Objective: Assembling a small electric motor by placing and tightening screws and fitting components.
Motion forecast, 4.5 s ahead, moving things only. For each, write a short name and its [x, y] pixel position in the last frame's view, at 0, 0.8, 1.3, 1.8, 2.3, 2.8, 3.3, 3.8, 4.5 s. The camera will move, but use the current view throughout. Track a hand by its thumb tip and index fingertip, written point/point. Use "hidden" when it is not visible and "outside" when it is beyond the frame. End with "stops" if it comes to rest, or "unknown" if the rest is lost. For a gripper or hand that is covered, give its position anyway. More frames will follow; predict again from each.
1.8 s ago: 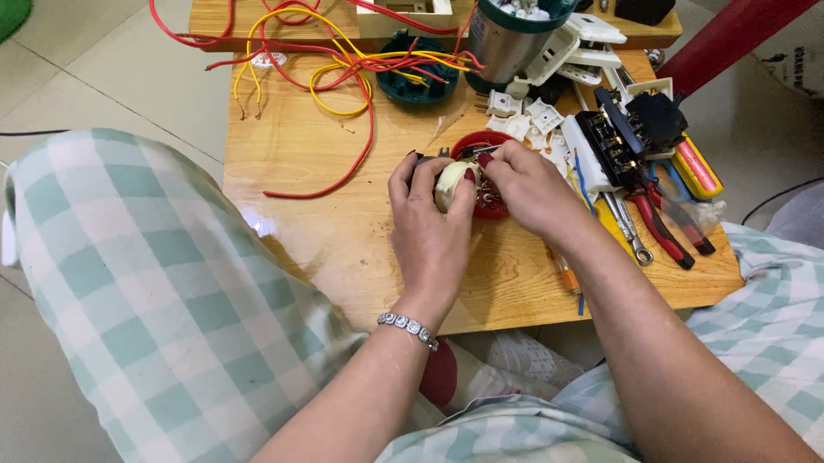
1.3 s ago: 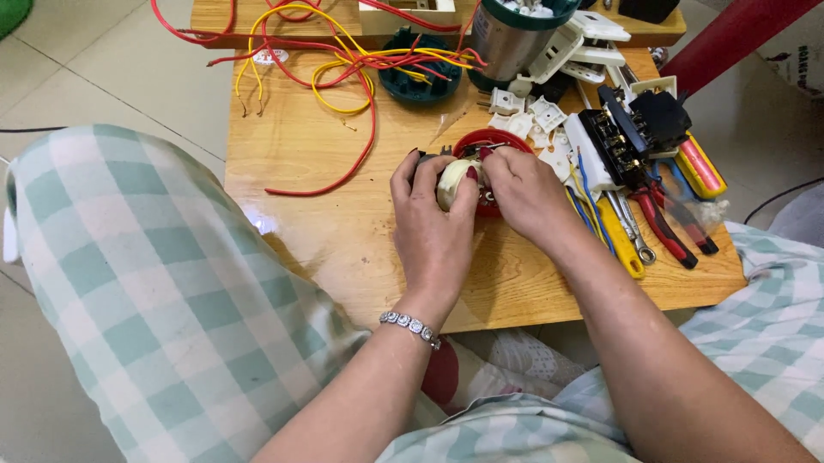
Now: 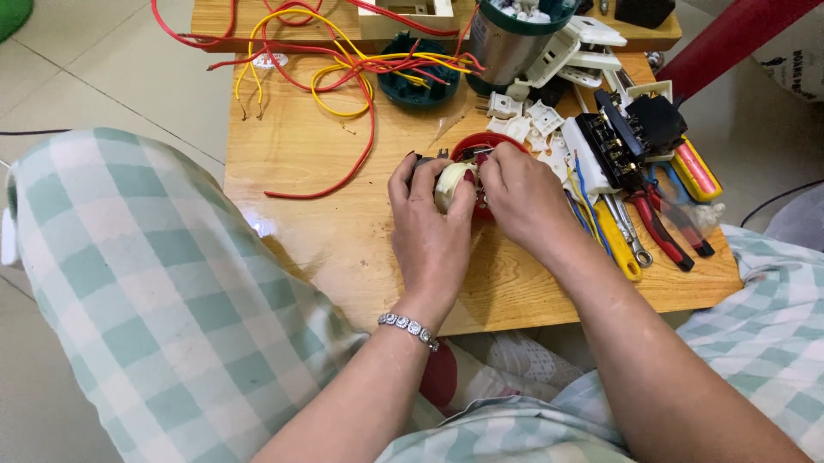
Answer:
small motor with cream plastic housing: [451, 181] [453, 181] [454, 181] [455, 183] [452, 182] [453, 181] [428, 164] [420, 158] [425, 169]
left hand: [465, 183]/[451, 168] [466, 184]/[452, 169] [468, 184]/[454, 168] [468, 184]/[454, 168] [466, 183]/[452, 168] [466, 184]/[454, 167] [426, 160]/[412, 149] [416, 152]/[402, 150] [450, 166]/[414, 148]
right hand: [488, 164]/[489, 176] [485, 161]/[493, 184] [494, 162]/[492, 185] [495, 165]/[492, 183] [491, 167]/[487, 183] [490, 163]/[485, 185] [463, 174]/[453, 176] [432, 162]/[437, 152] [442, 188]/[448, 144]

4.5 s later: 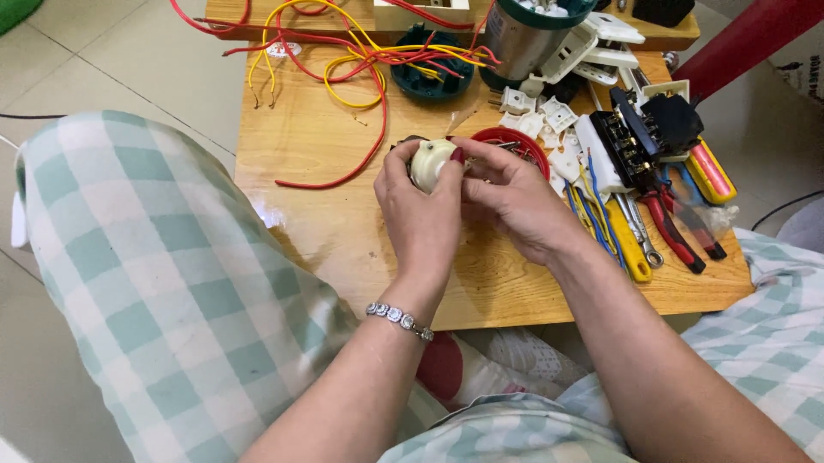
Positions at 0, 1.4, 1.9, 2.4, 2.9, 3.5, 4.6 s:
left hand: [457, 161]/[421, 142] [447, 167]/[423, 149] [449, 167]/[426, 148] [451, 167]/[429, 148] [450, 170]/[429, 150] [453, 171]/[431, 154] [455, 174]/[437, 159]
right hand: [448, 182]/[455, 138] [526, 198]/[520, 197] [513, 199]/[515, 199] [488, 173]/[480, 165] [480, 170]/[477, 165] [479, 166]/[475, 168] [483, 162]/[482, 179]

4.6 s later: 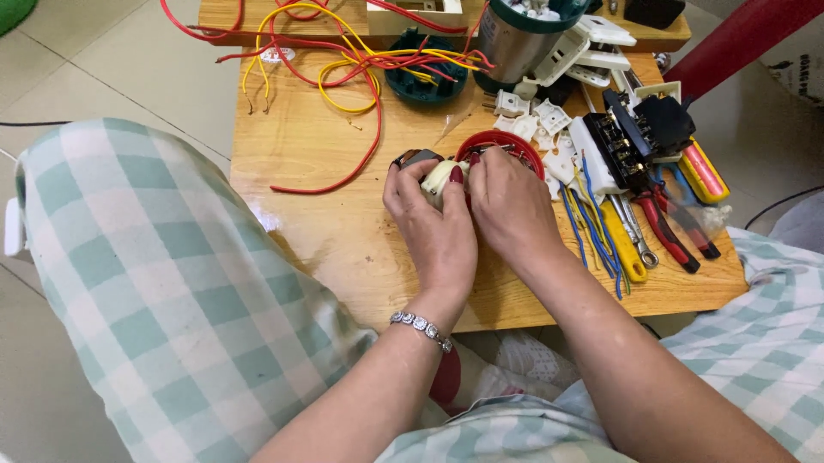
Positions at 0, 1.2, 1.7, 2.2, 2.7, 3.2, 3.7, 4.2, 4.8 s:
small motor with cream plastic housing: [435, 176] [437, 176] [436, 178] [435, 176] [434, 176] [432, 177] [429, 176] [419, 163] [425, 169]
left hand: [455, 178]/[437, 163] [455, 180]/[435, 164] [452, 179]/[434, 165] [453, 180]/[436, 163] [452, 180]/[432, 165] [449, 176]/[431, 164] [443, 171]/[424, 159] [416, 152]/[399, 154] [435, 157]/[413, 154]
right hand: [483, 166]/[482, 182] [479, 166]/[477, 185] [480, 167]/[476, 188] [479, 167]/[473, 187] [479, 166]/[474, 187] [472, 165]/[470, 188] [478, 161]/[469, 182] [455, 175]/[448, 164] [438, 192]/[447, 172]

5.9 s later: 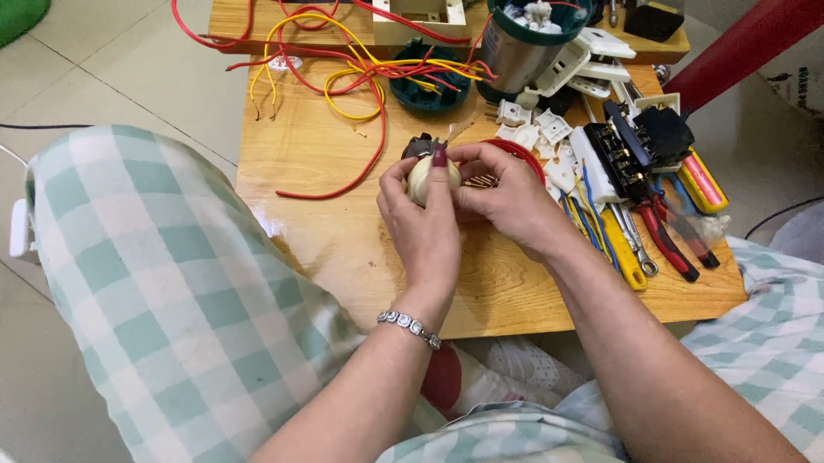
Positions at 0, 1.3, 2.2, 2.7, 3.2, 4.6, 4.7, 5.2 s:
right hand: [445, 196]/[446, 155] [530, 204]/[527, 204] [516, 205]/[518, 206] [511, 207]/[514, 207] [487, 194]/[486, 187] [477, 187]/[489, 163] [479, 186]/[491, 164] [474, 185]/[494, 169]

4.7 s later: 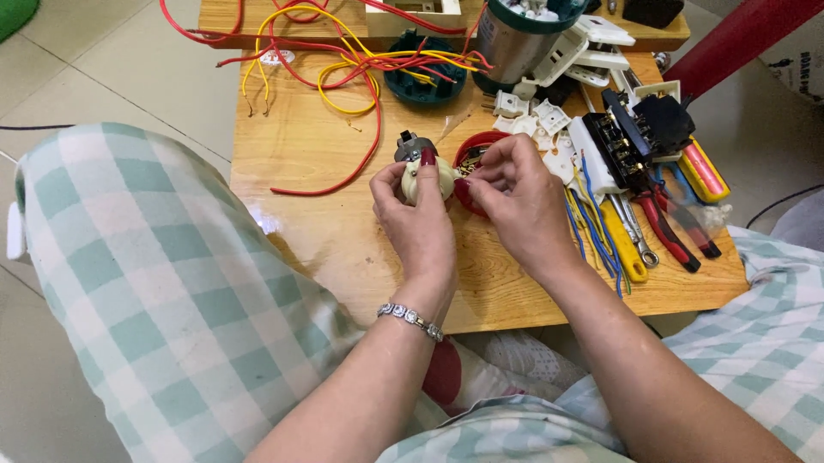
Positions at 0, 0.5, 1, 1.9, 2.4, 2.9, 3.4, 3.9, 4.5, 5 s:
right hand: [477, 183]/[488, 160] [472, 181]/[491, 165] [467, 176]/[485, 170] [468, 193]/[463, 173] [473, 194]/[482, 170] [470, 189]/[488, 170] [472, 189]/[488, 170] [473, 186]/[477, 179] [473, 183]/[465, 182] [461, 168]/[453, 158]

